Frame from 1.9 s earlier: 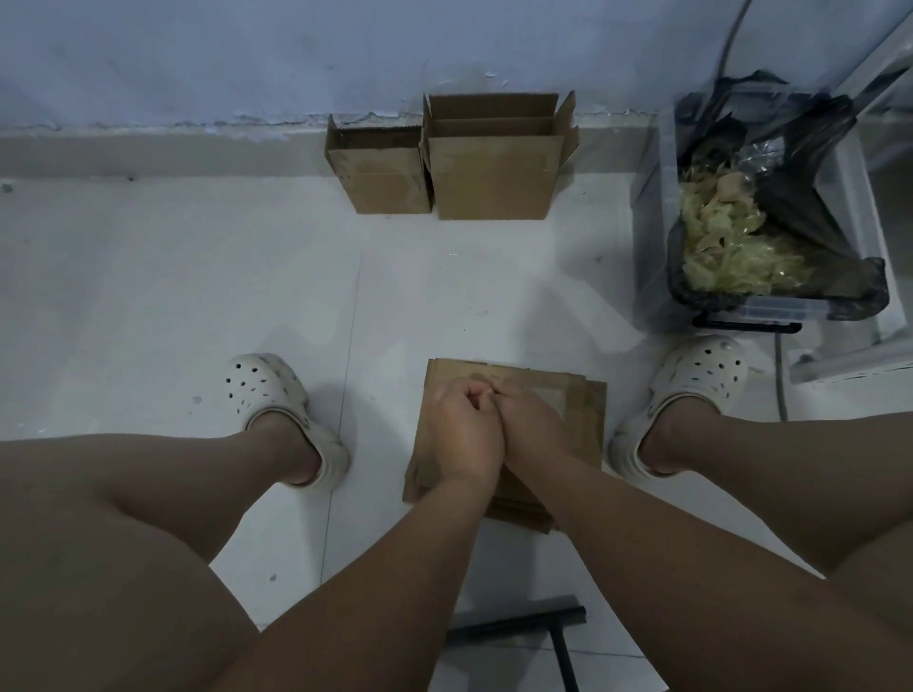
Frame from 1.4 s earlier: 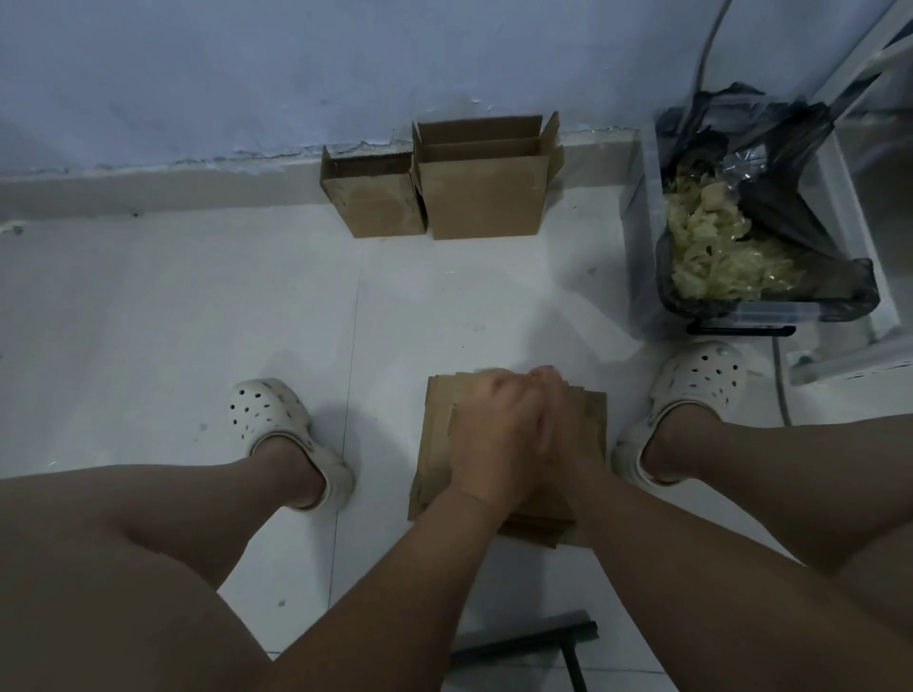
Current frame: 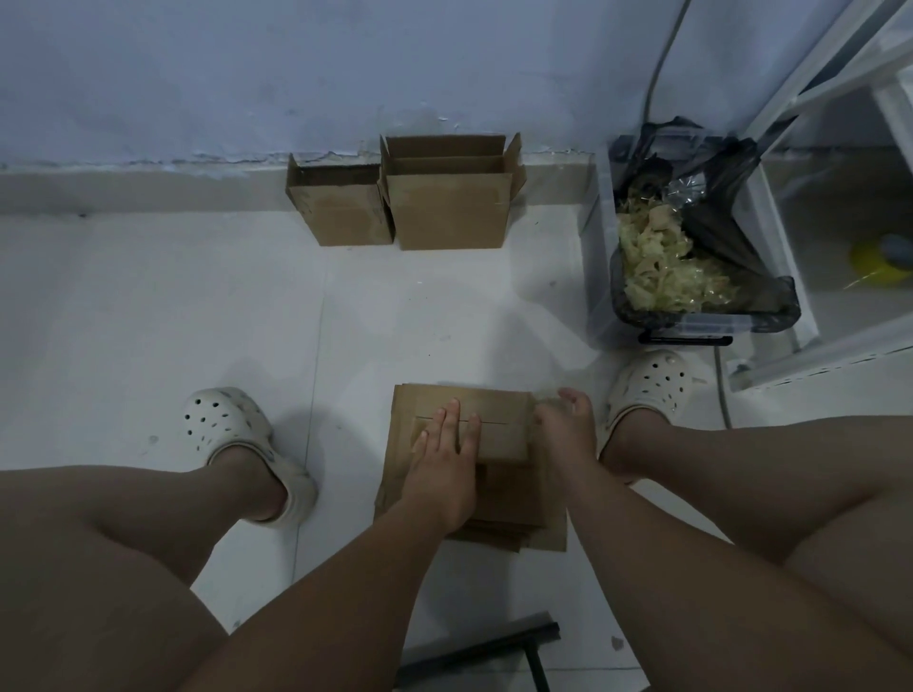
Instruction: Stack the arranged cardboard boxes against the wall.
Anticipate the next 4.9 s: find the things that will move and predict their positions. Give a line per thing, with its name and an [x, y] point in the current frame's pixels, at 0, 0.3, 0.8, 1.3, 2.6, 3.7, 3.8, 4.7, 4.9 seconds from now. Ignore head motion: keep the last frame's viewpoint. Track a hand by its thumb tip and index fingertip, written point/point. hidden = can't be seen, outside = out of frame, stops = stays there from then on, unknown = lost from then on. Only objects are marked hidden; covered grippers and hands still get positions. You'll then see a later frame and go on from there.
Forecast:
medium brown cardboard box: [475, 435] [473, 436] [478, 435] [478, 436] [477, 436] [481, 426] [485, 425] [540, 367] [541, 357]
strip of clear packing tape: [542, 415] [537, 410] [546, 417] [554, 402] [539, 430] [539, 343] [546, 328] [645, 246] hidden
left hand: [460, 472]/[469, 403] [463, 472]/[469, 403] [467, 474]/[476, 405] [470, 473]/[476, 404] [471, 476]/[476, 405] [484, 439]/[487, 394] [481, 435]/[484, 393] [527, 347]/[515, 339] [524, 344]/[516, 342]
right hand: [544, 408]/[559, 387] [537, 422]/[529, 436] [560, 440]/[568, 444] [570, 410]/[560, 409] [532, 422]/[521, 420] [527, 341]/[541, 339] [529, 329]/[534, 342] [644, 250]/[635, 254] [671, 261]/[670, 255]

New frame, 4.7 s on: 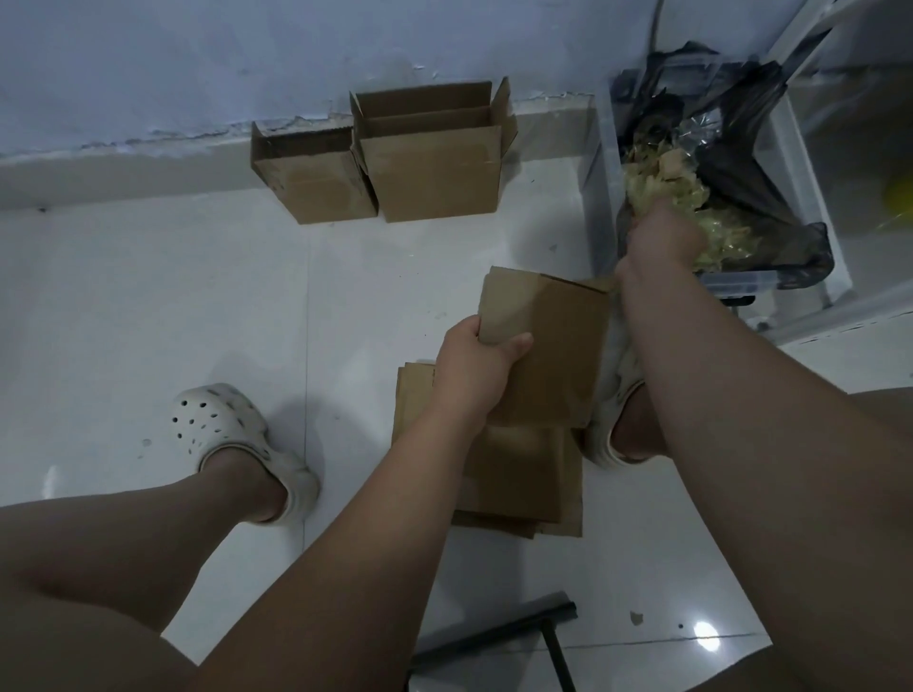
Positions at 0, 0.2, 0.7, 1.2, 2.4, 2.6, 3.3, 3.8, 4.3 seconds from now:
medium brown cardboard box: [542, 348] [543, 338] [488, 305] [481, 296] [462, 320] [444, 330] [476, 317] [458, 322] [488, 431]
left hand: [527, 327]/[512, 318] [523, 324]/[514, 322] [445, 293]/[450, 294] [445, 292]/[434, 272] [408, 347]/[407, 326] [401, 347]/[411, 337] [454, 368]/[422, 338] [356, 347]/[319, 371] [421, 447]/[399, 441]
right hand: [655, 205]/[645, 211] [686, 215]/[685, 208] [549, 260]/[535, 298] [548, 271]/[537, 284] [495, 308]/[485, 288] [489, 306]/[496, 295] [495, 318]/[492, 312] [507, 320]/[504, 307] [534, 412]/[564, 390]

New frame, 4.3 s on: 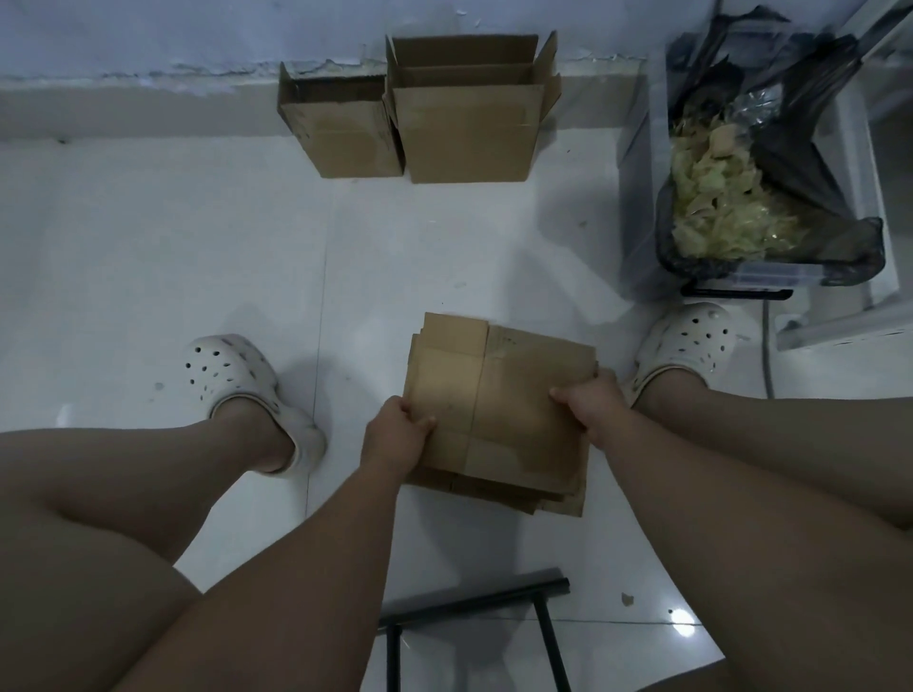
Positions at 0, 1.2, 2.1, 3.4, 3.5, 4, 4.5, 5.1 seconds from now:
medium brown cardboard box: [499, 405] [495, 434] stops
large brown cardboard box: [468, 114] [468, 114] [464, 108] [478, 301] [491, 324] [474, 357] [496, 388] [503, 384]
strip of clear packing tape: hidden hidden hidden [432, 382] [452, 397] [474, 361] [494, 379] [496, 374]
left hand: [432, 414]/[409, 407] [477, 305]/[490, 303] [455, 247]/[464, 243] [323, 209]/[376, 219] [367, 257]/[398, 249] [368, 280]/[388, 347] [391, 360]/[395, 377] [388, 357]/[400, 375]
right hand: [548, 390]/[580, 371] [474, 242]/[480, 239] [506, 152]/[505, 139] [624, 209]/[605, 199] [639, 217]/[616, 205] [610, 248]/[556, 285] [572, 366]/[573, 337] [579, 358]/[628, 337]

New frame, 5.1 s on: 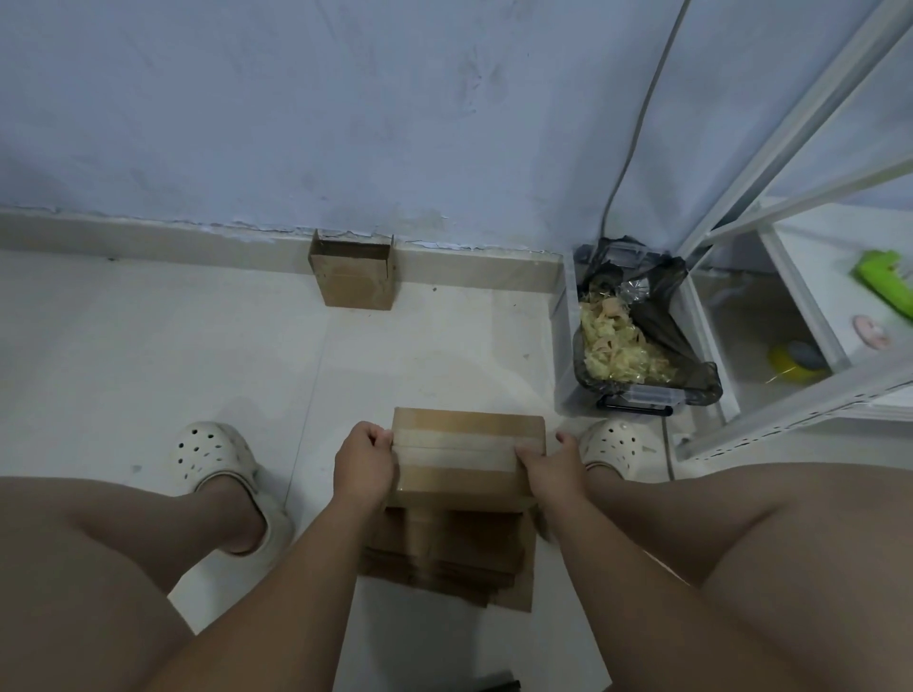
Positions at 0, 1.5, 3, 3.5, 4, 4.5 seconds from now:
large brown cardboard box: [465, 458] [472, 456] [465, 438] stops
strip of clear packing tape: [459, 451] [424, 446] [513, 430] [521, 433] [542, 452] [573, 438]
left hand: [378, 432]/[386, 446] [397, 445]/[407, 444] [445, 479]/[436, 430] [452, 489]/[441, 434] stops
right hand: [522, 441]/[557, 430] [449, 484]/[425, 440] [551, 398]/[535, 392] [512, 434]/[529, 423] [561, 445]/[555, 445] [579, 438]/[578, 437]

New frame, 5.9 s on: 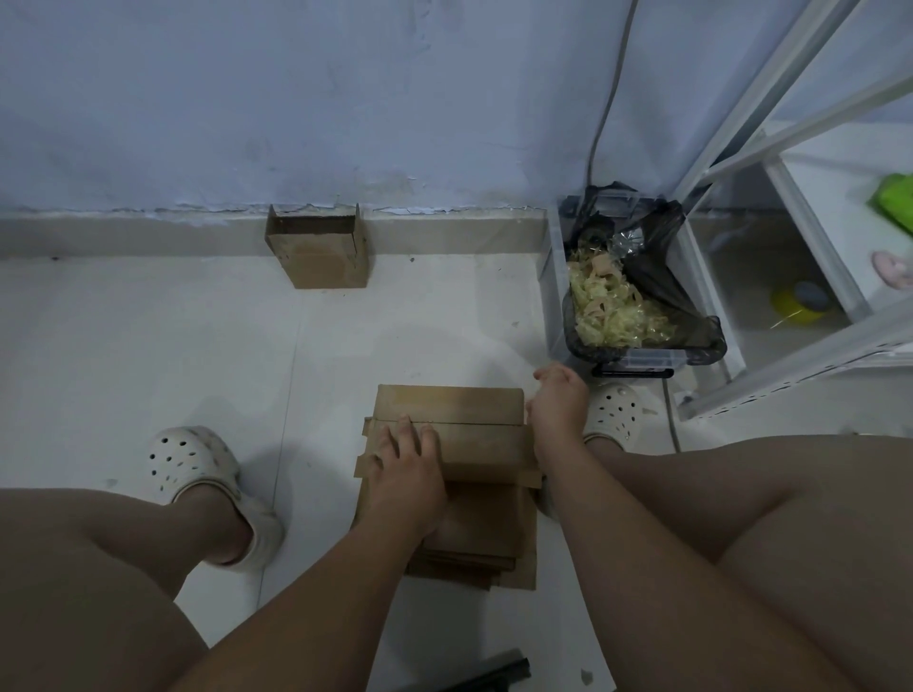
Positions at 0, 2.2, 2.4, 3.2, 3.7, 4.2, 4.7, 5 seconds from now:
large brown cardboard box: [448, 432] [456, 434] [456, 437] [456, 420] [460, 443] [454, 402] [484, 360] [484, 381]
left hand: [436, 478]/[424, 420] [459, 447]/[441, 406] [460, 456]/[439, 431] [461, 446]/[459, 436] [415, 470]/[415, 421] [392, 418]/[396, 392] [353, 351]/[349, 334] [403, 399]/[365, 372]

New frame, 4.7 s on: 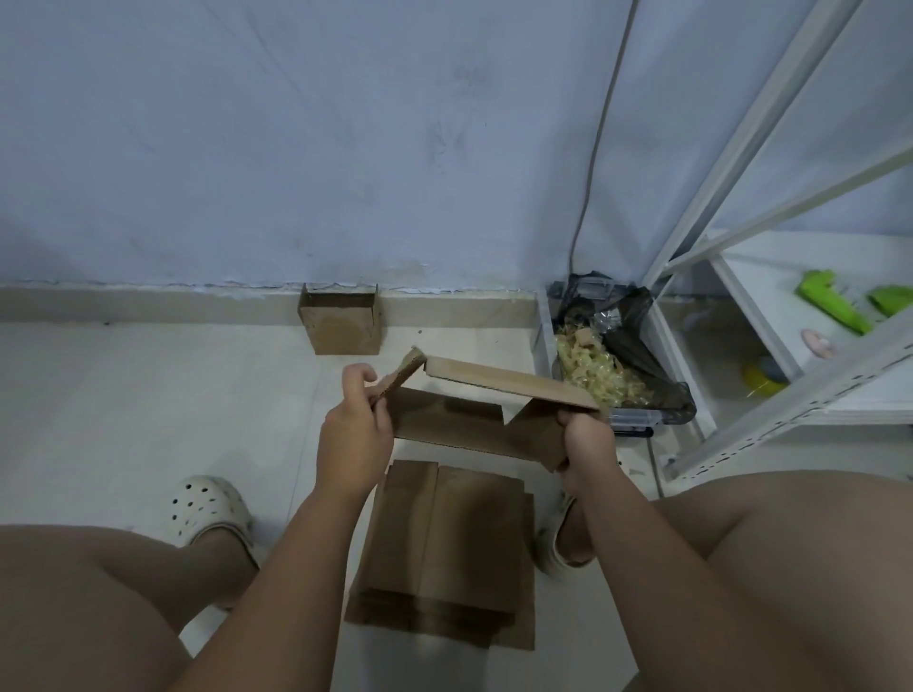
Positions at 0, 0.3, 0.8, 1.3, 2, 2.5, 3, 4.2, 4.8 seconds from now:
large brown cardboard box: [485, 410] [485, 430] [438, 451] [456, 528] [449, 552] [449, 538] [448, 546] stops
small brown cardboard box: [341, 322] [341, 322] [341, 322] [341, 322] [341, 322] [341, 322] [341, 313] [429, 309] [453, 419]
left hand: [381, 394]/[380, 380] [417, 439]/[384, 418] [346, 475]/[335, 458] [367, 519]/[353, 493] [399, 577]/[409, 542] [399, 440]/[398, 440] [367, 333]/[365, 324] [387, 303]/[385, 324] [391, 423]/[400, 431]
right hand: [556, 417]/[554, 412] [555, 415]/[555, 398] [569, 424]/[546, 426] [530, 528]/[547, 472] [479, 567]/[470, 539] [420, 446]/[418, 453] [394, 348]/[393, 343] [523, 341]/[511, 360] [513, 400]/[504, 413]

